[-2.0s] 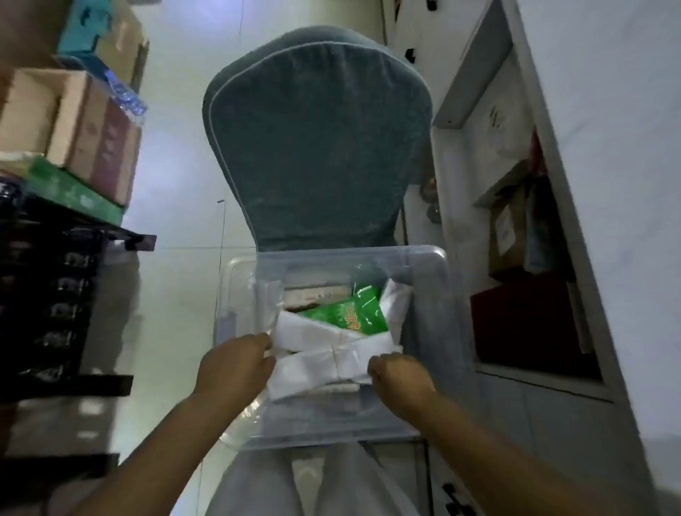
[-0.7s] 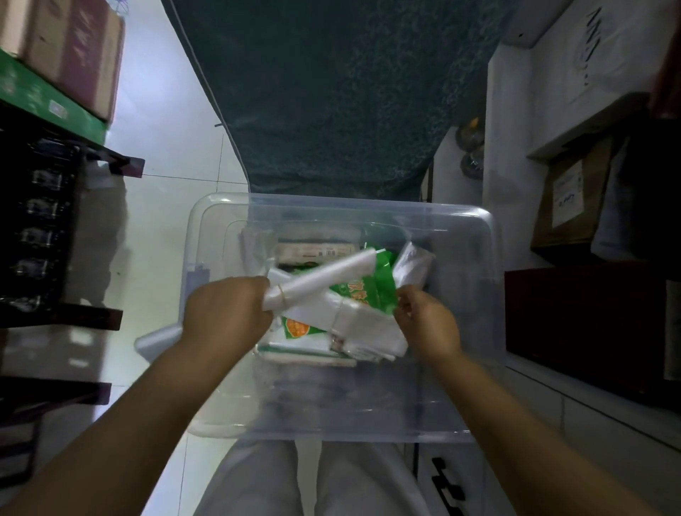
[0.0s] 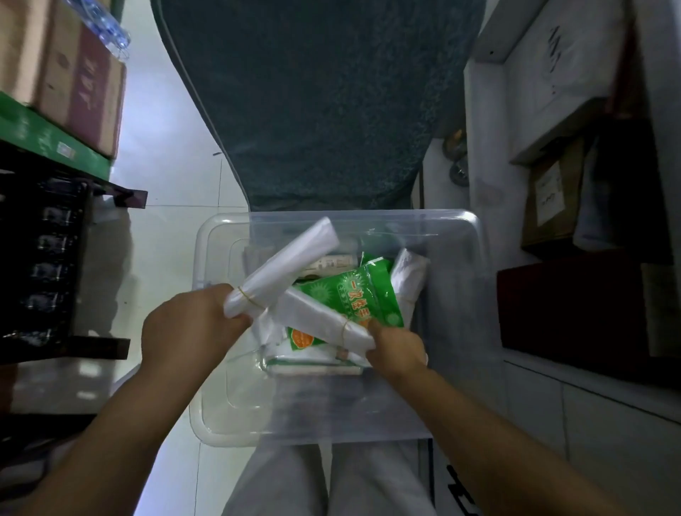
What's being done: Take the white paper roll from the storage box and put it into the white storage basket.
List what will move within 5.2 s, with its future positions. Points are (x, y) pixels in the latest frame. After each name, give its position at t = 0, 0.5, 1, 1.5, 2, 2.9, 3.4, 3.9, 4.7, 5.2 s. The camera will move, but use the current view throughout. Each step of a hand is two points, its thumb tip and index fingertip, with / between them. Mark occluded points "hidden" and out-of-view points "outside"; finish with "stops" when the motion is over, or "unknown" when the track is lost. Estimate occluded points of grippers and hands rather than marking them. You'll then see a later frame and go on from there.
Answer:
white bag bundle with rubber band: (249, 297) (244, 304) hidden hidden outside outside outside outside stops
white bag bundle with rubber band: (335, 328) outside hidden hidden hidden hidden hidden hidden hidden hidden
right hand: (373, 346)/(369, 324) (506, 442)/(533, 413) unknown

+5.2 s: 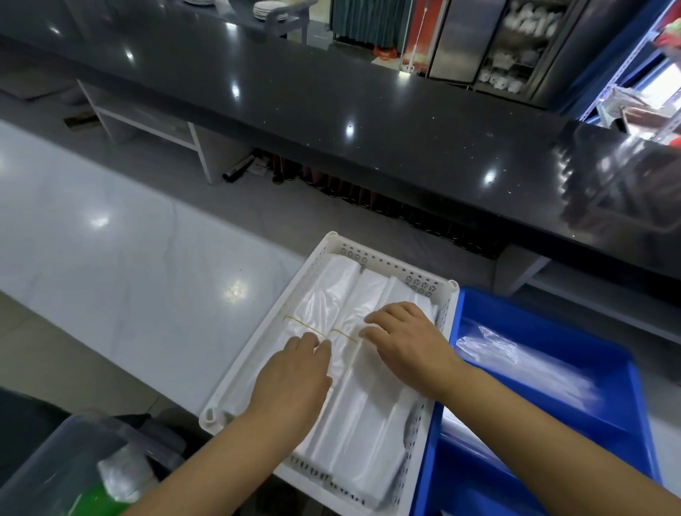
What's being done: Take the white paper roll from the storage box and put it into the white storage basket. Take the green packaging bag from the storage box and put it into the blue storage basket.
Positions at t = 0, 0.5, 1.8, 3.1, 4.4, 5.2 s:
white bag bundle with rubber band: (346, 340) (337, 359) hidden hidden hidden hidden
green disposable glove pack: (96, 503) (96, 503) (96, 503) outside outside outside
left hand: (333, 364)/(331, 336) (293, 370)/(294, 340) outside outside outside outside
right hand: (384, 346)/(366, 335) (355, 341)/(344, 339) outside outside outside outside

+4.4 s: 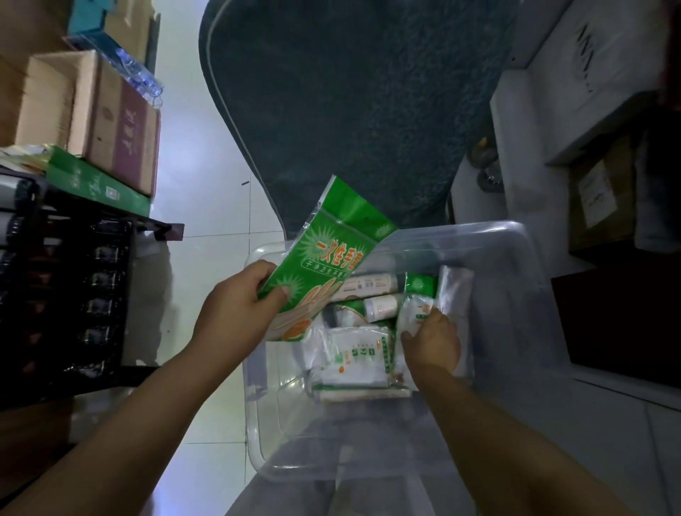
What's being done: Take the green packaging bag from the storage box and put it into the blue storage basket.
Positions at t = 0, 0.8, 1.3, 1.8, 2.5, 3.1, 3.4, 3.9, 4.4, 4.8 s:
green disposable glove pack: (322, 263) (336, 266) (562, 238) hidden hidden hidden hidden hidden hidden hidden
green disposable glove pack: (415, 314) (455, 336) outside hidden hidden hidden hidden hidden hidden hidden
left hand: (284, 286)/(288, 286) (296, 287)/(298, 285) (470, 232)/(509, 233) unknown
right hand: (408, 334)/(431, 320) (468, 349)/(468, 330) outside unknown

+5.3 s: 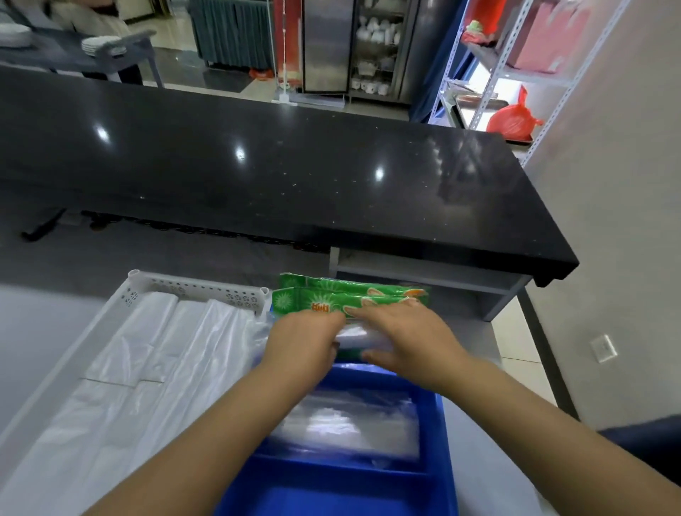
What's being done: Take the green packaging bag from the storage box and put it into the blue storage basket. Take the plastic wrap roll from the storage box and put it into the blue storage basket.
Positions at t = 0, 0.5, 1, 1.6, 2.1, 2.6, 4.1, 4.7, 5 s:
green disposable glove pack: (346, 301) (350, 314) (350, 314) (360, 316) (360, 319) (345, 303) stops
green disposable glove pack: (351, 285) (354, 284) (354, 284) (375, 288) (375, 288) (364, 289) (364, 289) (364, 289) hidden
folded clear plastic bags: (349, 337) (352, 356) (344, 356) (351, 359) (351, 359) (351, 352) (324, 358) stops
left hand: (333, 329)/(339, 321) (304, 348)/(319, 350) (307, 338)/(314, 333) (326, 297)/(327, 265) (329, 296)/(328, 261) (324, 333)/(328, 330) (263, 351)/(269, 338) outside outside
right hand: (366, 357)/(353, 314) (385, 358)/(379, 335) (386, 355)/(383, 354) (414, 311)/(422, 306) (414, 315)/(427, 310) (381, 342)/(384, 339) (357, 353)/(356, 355) outside outside

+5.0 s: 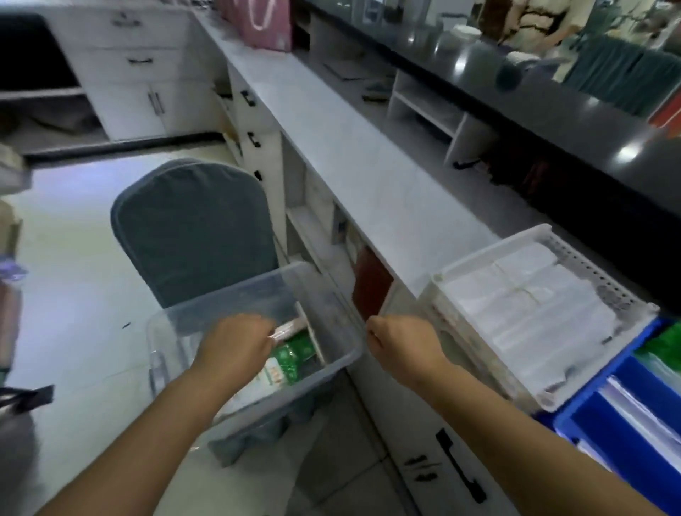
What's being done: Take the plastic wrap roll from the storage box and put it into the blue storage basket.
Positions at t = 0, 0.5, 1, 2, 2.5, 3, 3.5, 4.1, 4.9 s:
labeled plastic wrap roll: (285, 331) (285, 331) (285, 331) (243, 358) (179, 355) (179, 352) (202, 315) (391, 287) (590, 369)
labeled plastic wrap roll: (234, 342) (234, 342) (234, 342) (234, 342) (234, 342) (239, 345) (272, 309) (474, 338) outside
left hand: (271, 332)/(268, 334) (148, 365)/(152, 371) (177, 349)/(178, 353) (220, 369)/(214, 343) (157, 376)/(145, 361) (163, 379)/(146, 361) (186, 329)/(178, 314) (373, 307)/(371, 288) (570, 401)/(561, 368)
right hand: (378, 336)/(383, 345) (287, 335)/(291, 344) (269, 320)/(270, 322) (252, 354)/(242, 334) (238, 342)/(235, 324) (252, 348)/(252, 335) (288, 347)/(300, 325) (471, 396)/(505, 368) outside

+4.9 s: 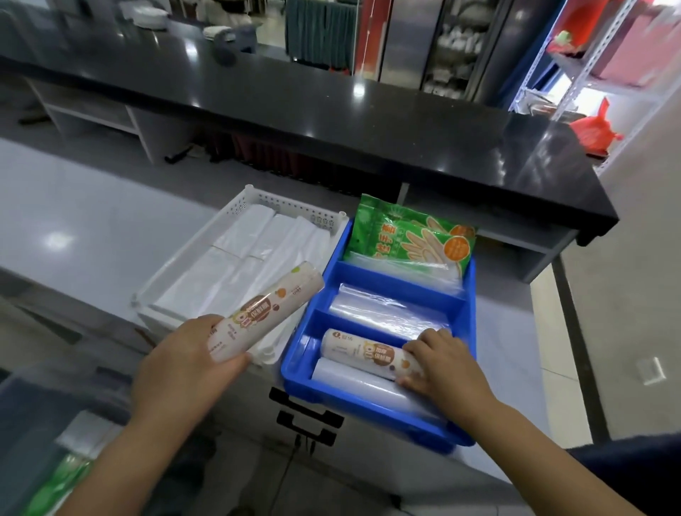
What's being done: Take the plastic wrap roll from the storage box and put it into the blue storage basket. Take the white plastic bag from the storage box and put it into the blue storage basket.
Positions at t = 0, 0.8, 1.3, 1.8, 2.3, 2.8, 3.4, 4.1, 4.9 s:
labeled plastic wrap roll: (259, 311) (266, 283) (348, 306) (384, 380) (362, 387) stops
labeled plastic wrap roll: (372, 355) (365, 328) (365, 328) (365, 328) (365, 328) (365, 328) (365, 328) (365, 328) hidden
plain white cling film roll: (372, 390) (412, 370) (442, 353) (535, 349) (434, 291) (372, 357) (371, 358) (374, 354) (290, 382)
left hand: (251, 352)/(232, 328) (247, 314)/(231, 278) (317, 331)/(320, 291) (359, 376)/(371, 346) (331, 307)/(342, 301) (287, 292)/(300, 291) (332, 333)/(329, 327) (335, 343)/(339, 315) outside
right hand: (392, 373)/(399, 348) (306, 368)/(326, 358) (422, 342)/(449, 319) (521, 323)/(575, 311) (401, 314)/(440, 273) (334, 367)/(341, 317) (402, 350)/(424, 336) (389, 356)/(410, 347) (82, 450)/(75, 450)

